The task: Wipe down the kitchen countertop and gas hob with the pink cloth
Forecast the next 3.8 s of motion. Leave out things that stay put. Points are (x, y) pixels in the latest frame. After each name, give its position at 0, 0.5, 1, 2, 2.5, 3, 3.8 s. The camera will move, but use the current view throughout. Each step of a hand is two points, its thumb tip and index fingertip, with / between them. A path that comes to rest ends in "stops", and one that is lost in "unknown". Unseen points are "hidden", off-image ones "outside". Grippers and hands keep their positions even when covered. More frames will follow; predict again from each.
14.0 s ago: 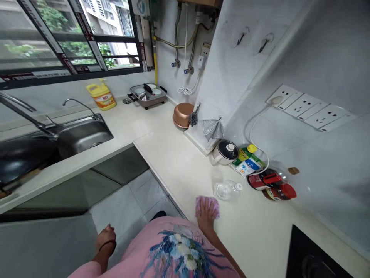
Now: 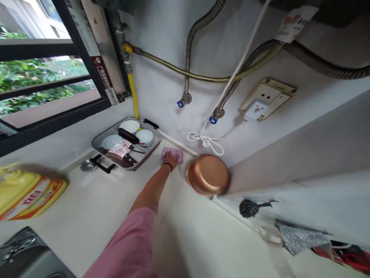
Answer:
pink cloth: (172, 156) (176, 169) (181, 227) (129, 247) (130, 244) (132, 243) (152, 205)
clear plastic bottle: hidden outside outside outside outside (189, 259) outside
left hand: (178, 162)/(177, 156) (181, 181)/(183, 173) (181, 247)/(187, 233) (135, 252)/(132, 235) (141, 247)/(134, 232) (145, 247)/(138, 230) (161, 215)/(156, 200)

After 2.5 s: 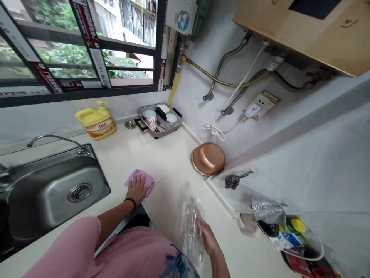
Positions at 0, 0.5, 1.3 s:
pink cloth: (140, 182) (141, 182) (161, 166)
clear plastic bottle: (193, 230) (180, 195) (189, 222)
left hand: (146, 187)/(144, 178) (148, 188)/(146, 177) (165, 175)/(164, 165)
right hand: (199, 223)/(196, 221) (183, 187)/(182, 190) (190, 216)/(190, 214)

